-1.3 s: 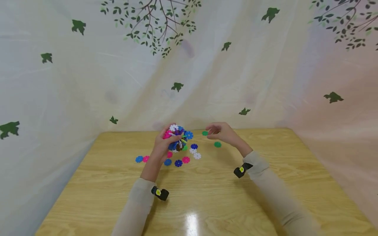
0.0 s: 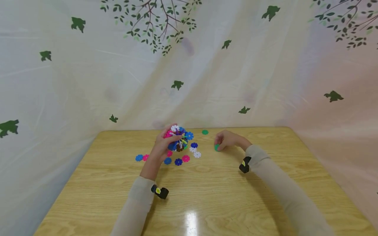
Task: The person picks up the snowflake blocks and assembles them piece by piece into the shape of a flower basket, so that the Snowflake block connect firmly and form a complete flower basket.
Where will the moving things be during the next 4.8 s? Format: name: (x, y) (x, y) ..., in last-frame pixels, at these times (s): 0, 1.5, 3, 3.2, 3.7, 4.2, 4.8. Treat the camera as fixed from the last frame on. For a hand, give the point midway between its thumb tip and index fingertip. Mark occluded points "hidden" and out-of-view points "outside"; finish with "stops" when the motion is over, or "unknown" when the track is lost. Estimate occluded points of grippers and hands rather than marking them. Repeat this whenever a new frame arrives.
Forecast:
green snowflake block: (217, 147) (189, 131) stops
right hand: (218, 148) (190, 129) (190, 128) (190, 128) (196, 133) (198, 149) (198, 152)

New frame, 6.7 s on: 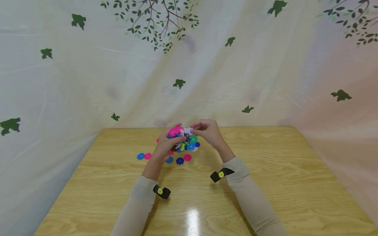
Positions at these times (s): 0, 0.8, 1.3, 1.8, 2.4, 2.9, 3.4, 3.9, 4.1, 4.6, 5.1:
multicolored snowflake block basket: (182, 139) (179, 133) (176, 134) (176, 134) (176, 135) (176, 136) (178, 137) (182, 139) stops
white snowflake block: (188, 131) (189, 128) (187, 130) (186, 129) (186, 131) (187, 132) (189, 133) (192, 135) stops
dark blue snowflake block: (197, 144) (197, 144) (197, 144) (197, 144) (195, 144) (196, 146) (200, 148) (198, 128) (195, 127) (191, 129) (189, 130)
right hand: (190, 129) (191, 126) (190, 125) (197, 131) (197, 143) (197, 146) (201, 145) (199, 126) (197, 125) (191, 127) (190, 128)

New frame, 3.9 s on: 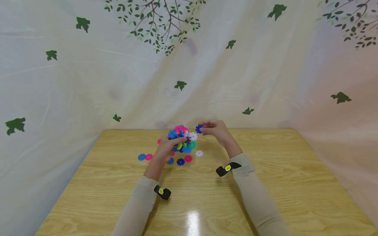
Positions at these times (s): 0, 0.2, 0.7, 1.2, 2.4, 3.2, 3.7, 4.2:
dark blue snowflake block: (199, 129) (196, 128) (192, 130) (190, 131) (193, 128) (189, 130) (189, 130) (191, 133)
left hand: (185, 136) (185, 136) (187, 133) (188, 134) (184, 132) (179, 128) stops
right hand: (200, 127) (198, 126) (192, 128) (191, 129) (194, 126) (192, 126) (199, 142) (199, 151)

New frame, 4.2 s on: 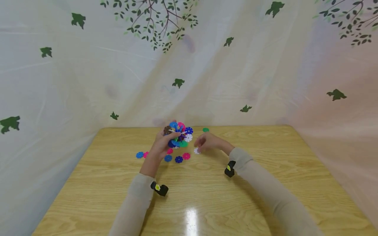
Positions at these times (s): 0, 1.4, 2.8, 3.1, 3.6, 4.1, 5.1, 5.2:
multicolored snowflake block basket: (178, 135) (181, 145) (181, 144) (180, 144) (177, 144) (175, 141) (177, 143) (177, 144)
green snowflake block: (184, 144) (183, 154) (184, 153) (183, 154) (179, 153) (175, 150) (174, 153) (174, 154)
white snowflake block: (188, 138) (189, 149) (190, 148) (189, 149) (185, 148) (182, 147) (181, 152) (182, 153)
dark blue snowflake block: (189, 130) (191, 142) (192, 142) (191, 144) (186, 142) (185, 141) (186, 147) (187, 148)
white snowflake block: (197, 151) (190, 133) (187, 134) (186, 136) (182, 135) (182, 134) (185, 138) (186, 139)
pink snowflake block: (187, 156) (187, 156) (187, 156) (187, 156) (187, 156) (186, 155) (193, 136) (193, 133)
left hand: (179, 127) (183, 137) (183, 137) (183, 138) (174, 137) stops
right hand: (197, 149) (192, 131) (188, 133) (188, 134) (192, 141) (187, 156) (194, 135) (193, 131)

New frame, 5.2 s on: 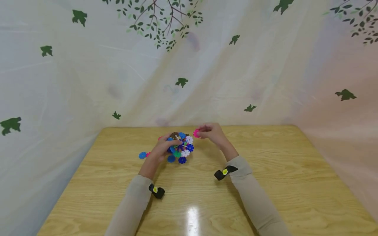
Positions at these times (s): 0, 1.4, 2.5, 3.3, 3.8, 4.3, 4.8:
multicolored snowflake block basket: (180, 145) (183, 147) (183, 139) (176, 136) (176, 136) (178, 138) (181, 139)
white snowflake block: (185, 153) (187, 156) (185, 149) (175, 144) (175, 144) (176, 147) (179, 148)
dark blue snowflake block: (190, 148) (193, 152) (192, 148) (183, 140) (183, 140) (184, 143) (187, 146)
white snowflake block: (189, 140) (193, 145) (195, 140) (185, 133) (185, 133) (187, 136) (190, 138)
pink snowflake block: (197, 133) (187, 137) (193, 132) (182, 127) (182, 126) (185, 128) (189, 131)
dark blue snowflake block: (182, 160) (182, 160) (182, 160) (182, 160) (182, 160) (188, 162) (199, 153)
left hand: (179, 137) (184, 139) (182, 131) (170, 127) (171, 128) (174, 130) (177, 132)
right hand: (197, 132) (186, 136) (193, 130) (191, 144) (183, 160) (188, 162) (199, 151)

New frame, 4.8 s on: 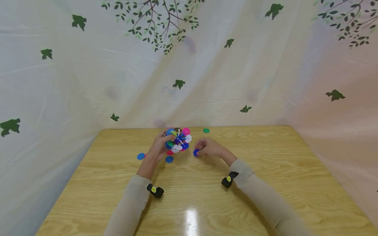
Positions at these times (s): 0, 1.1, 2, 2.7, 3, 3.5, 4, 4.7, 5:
white snowflake block: (188, 138) (192, 144) (191, 145) (191, 146) (190, 146) (189, 146) (189, 145) (188, 144) (186, 147)
pink snowflake block: (186, 132) (191, 136) (191, 139) (190, 140) (190, 139) (189, 140) (190, 140) (191, 139) (190, 142)
dark blue snowflake block: (196, 153) (186, 130) (184, 132) (184, 132) (183, 132) (183, 132) (183, 132) (190, 130) (188, 133)
right hand: (197, 151) (186, 127) (185, 130) (184, 130) (184, 130) (183, 131) (184, 131) (190, 128) (188, 132)

